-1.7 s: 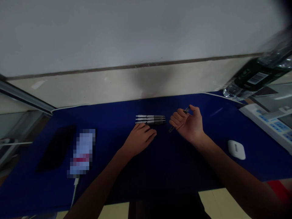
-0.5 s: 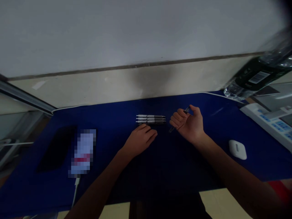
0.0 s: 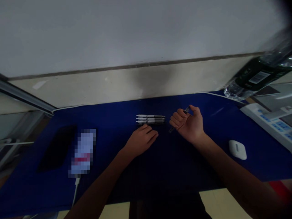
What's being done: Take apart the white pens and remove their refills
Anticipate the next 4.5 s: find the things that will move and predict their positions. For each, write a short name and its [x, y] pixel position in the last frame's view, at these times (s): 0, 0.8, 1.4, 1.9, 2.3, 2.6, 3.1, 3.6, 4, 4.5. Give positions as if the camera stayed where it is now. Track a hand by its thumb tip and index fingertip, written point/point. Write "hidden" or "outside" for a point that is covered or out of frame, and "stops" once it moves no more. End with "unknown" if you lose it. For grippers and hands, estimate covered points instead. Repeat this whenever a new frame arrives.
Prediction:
right hand: [189, 105]/[190, 117] [188, 105]/[190, 117] [189, 105]/[189, 117] [188, 106]/[189, 117] [186, 105]/[188, 117] [188, 105]/[188, 117] [186, 106]/[187, 117] [185, 105]/[185, 113] [179, 106]/[179, 111] [177, 109]/[176, 106]

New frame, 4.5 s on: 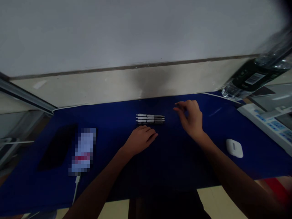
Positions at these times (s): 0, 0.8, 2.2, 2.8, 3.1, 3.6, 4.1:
translucent dark pen: [173, 116] [168, 110] stops
left hand: [157, 135]/[154, 136] [155, 133]/[154, 134] [149, 126]/[150, 123] [152, 129]/[150, 126] [151, 129]/[151, 127] [153, 130]/[154, 126] [152, 130]/[154, 127]
right hand: [176, 108]/[175, 106] [169, 120]/[169, 118] [172, 112]/[170, 115] [167, 116]/[166, 119] [162, 123]/[161, 122] [159, 130]/[155, 128] [158, 129]/[157, 130]

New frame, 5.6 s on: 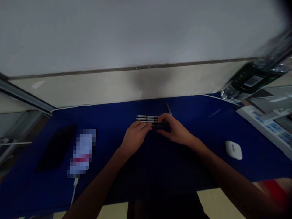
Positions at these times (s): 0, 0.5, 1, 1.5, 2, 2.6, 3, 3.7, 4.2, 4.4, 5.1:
black pen: [153, 126] [152, 125] [152, 124] [149, 124] [143, 122] [143, 123] stops
black pen grip section: hidden hidden hidden hidden [174, 115] [172, 118] [167, 119] hidden hidden hidden hidden
left hand: [151, 129]/[153, 126] [151, 129]/[153, 125] [150, 128]/[152, 125] [149, 126]/[145, 130] [146, 123]/[142, 129] [146, 123]/[142, 129] [148, 124]/[142, 130] [150, 126]/[144, 130] [146, 125]/[144, 128] stops
right hand: [159, 130]/[159, 123] [159, 128]/[156, 118] [160, 125]/[157, 116] [164, 122]/[161, 121] [171, 115]/[170, 114] [165, 118]/[165, 119] [168, 114]/[165, 119] [160, 123]/[160, 129] [162, 120]/[161, 123] [163, 118]/[163, 125] [162, 122]/[161, 124]

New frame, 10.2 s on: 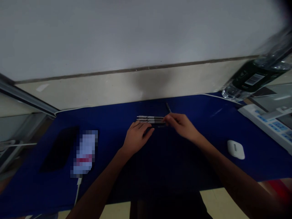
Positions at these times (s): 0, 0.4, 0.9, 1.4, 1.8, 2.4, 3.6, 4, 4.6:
black pen: [148, 128] [146, 127] [146, 126] [146, 127] [146, 126] [146, 127] [142, 123] stops
left hand: [152, 129]/[152, 127] [150, 127]/[149, 126] [149, 127]/[149, 125] [150, 127]/[149, 126] [149, 127]/[149, 126] [149, 127]/[148, 125] [146, 123]/[144, 124] stops
right hand: [167, 116]/[165, 124] [169, 119]/[173, 122] [166, 123]/[171, 125] [168, 123]/[172, 126] [168, 124]/[172, 127] [171, 120]/[173, 124] [164, 119]/[162, 115] [170, 115]/[165, 114] [168, 114]/[165, 113]

